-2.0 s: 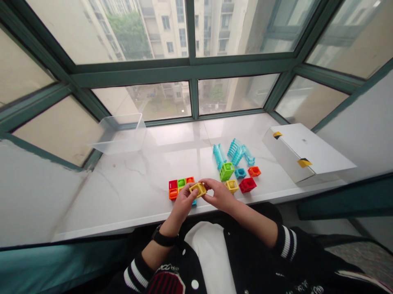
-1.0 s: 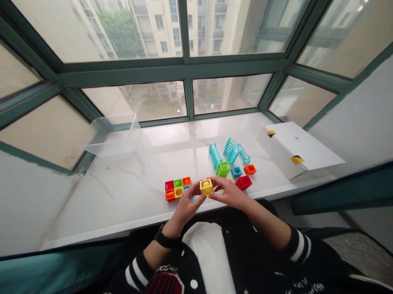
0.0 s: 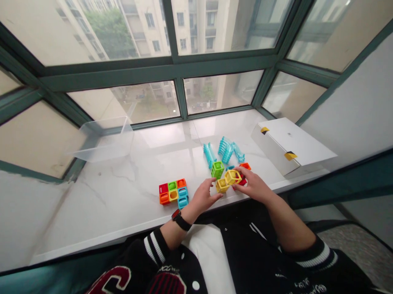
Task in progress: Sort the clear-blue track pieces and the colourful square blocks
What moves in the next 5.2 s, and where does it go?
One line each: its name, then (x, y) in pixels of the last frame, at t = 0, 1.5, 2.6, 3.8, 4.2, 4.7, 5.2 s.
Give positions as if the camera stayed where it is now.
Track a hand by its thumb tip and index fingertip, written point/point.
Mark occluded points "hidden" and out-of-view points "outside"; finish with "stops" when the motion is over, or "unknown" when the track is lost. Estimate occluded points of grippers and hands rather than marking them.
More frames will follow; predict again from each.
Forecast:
yellow square block: (232, 177) (225, 182) stops
orange square block: (181, 184) (181, 184) (181, 184) (182, 183) (185, 181) (188, 182) (189, 188)
left hand: (221, 196)/(217, 180) (221, 191)/(221, 181) (167, 186)/(167, 183) (185, 192)/(176, 181) (186, 192)/(177, 181) (190, 195)/(180, 177) (190, 197)/(183, 185)
right hand: (234, 185)/(232, 172) (228, 188)/(223, 175) (229, 187)/(225, 172) (184, 184)/(184, 180) (188, 183)/(187, 182) (191, 187)/(191, 171) (191, 200)/(192, 172)

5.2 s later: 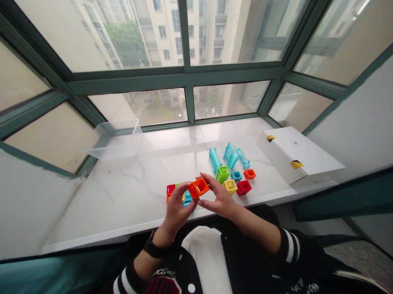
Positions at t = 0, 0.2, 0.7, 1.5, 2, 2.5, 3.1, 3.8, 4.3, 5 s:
orange square block: (198, 188) (204, 187) (272, 160) (254, 168) stops
blue square block: (187, 195) (187, 195) (187, 195) (187, 195) (187, 195) (187, 195) (187, 195) (187, 195) (193, 192) (194, 188)
left hand: (197, 198)/(190, 186) (199, 197)/(194, 183) (190, 188)/(185, 180) stops
right hand: (198, 201)/(200, 173) (202, 198)/(203, 173) (261, 170)/(272, 151) (251, 175)/(255, 164) (247, 176)/(251, 168) (247, 176)/(251, 170) (258, 180)/(262, 168) (203, 190)/(193, 182) (194, 197)/(193, 189) (197, 193)/(197, 180)

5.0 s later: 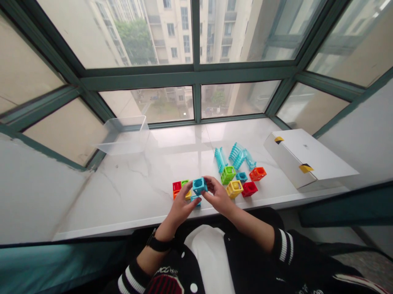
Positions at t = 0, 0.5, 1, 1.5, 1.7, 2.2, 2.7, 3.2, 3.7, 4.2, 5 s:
blue square block: (199, 186) (203, 187) (216, 188) (257, 170) (255, 171) (245, 170) (243, 172) stops
left hand: (199, 197)/(194, 181) (199, 197)/(196, 184) (207, 195)/(205, 180) (195, 186)/(192, 179) stops
right hand: (202, 192)/(202, 179) (202, 199)/(202, 175) (219, 193)/(214, 178) (257, 175)/(258, 166) (257, 176)/(255, 165) (250, 175)/(242, 168) (247, 178)/(241, 170) (247, 180)/(241, 173) (247, 180)/(243, 173) (246, 180)/(242, 173) (247, 180)/(238, 169)

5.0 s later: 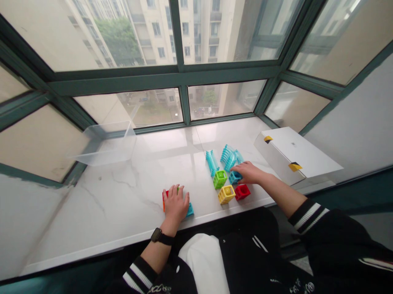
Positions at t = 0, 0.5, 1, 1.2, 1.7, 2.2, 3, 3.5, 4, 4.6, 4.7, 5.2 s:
blue square block: (190, 210) (190, 210) (190, 210) (189, 210) (190, 204) (191, 201) (196, 204) (212, 195) (252, 171) (239, 171) stops
left hand: (187, 193)/(184, 186) (184, 192)/(183, 185) (168, 202)/(171, 194) (174, 208)/(179, 199) (179, 209)/(184, 207) (191, 212)/(186, 192) (195, 215)/(192, 195) (208, 208)/(201, 186) (187, 196)/(185, 188) stops
right hand: (239, 183)/(231, 172) (234, 177)/(228, 172) (191, 213)/(183, 198) (191, 217)/(186, 202) (195, 212)/(192, 201) (196, 210)/(196, 196) (200, 209)/(194, 194) (210, 206)/(208, 186) (250, 178)/(248, 165) (242, 176)/(235, 165) stops

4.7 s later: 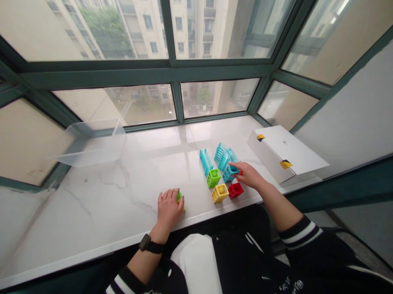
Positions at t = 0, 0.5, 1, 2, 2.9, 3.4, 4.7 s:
green square block: (179, 196) (179, 196) (179, 196) (179, 196) (179, 196) (178, 199) (188, 202)
left hand: (182, 196)/(180, 190) (181, 196)/(180, 190) (181, 196)/(180, 190) (178, 195)/(177, 188) (172, 210)/(177, 200) (177, 213)/(180, 205) (187, 209)/(183, 190)
right hand: (235, 175)/(228, 164) (235, 177)/(227, 165) (235, 176)/(227, 165) (226, 182)/(226, 164) (184, 207)/(179, 201) (187, 201)/(181, 198) (195, 207)/(189, 190)

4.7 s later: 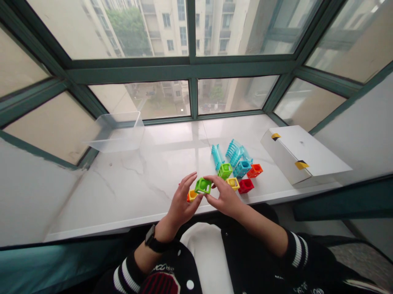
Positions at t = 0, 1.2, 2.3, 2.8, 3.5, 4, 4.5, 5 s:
green square block: (203, 186) (230, 165) stops
left hand: (200, 195)/(197, 177) (229, 176)/(226, 161) (222, 174)/(222, 163) (223, 174)/(222, 165) (223, 174)/(222, 165) (187, 174)/(187, 169) (176, 192)/(176, 187) (185, 194)/(185, 185)
right hand: (207, 194)/(203, 178) (233, 172)/(232, 161) (231, 169)/(229, 160) (230, 170)/(229, 160) (230, 171)/(229, 160) (231, 171)/(230, 157) (227, 178)/(221, 171) (197, 202)/(191, 188)

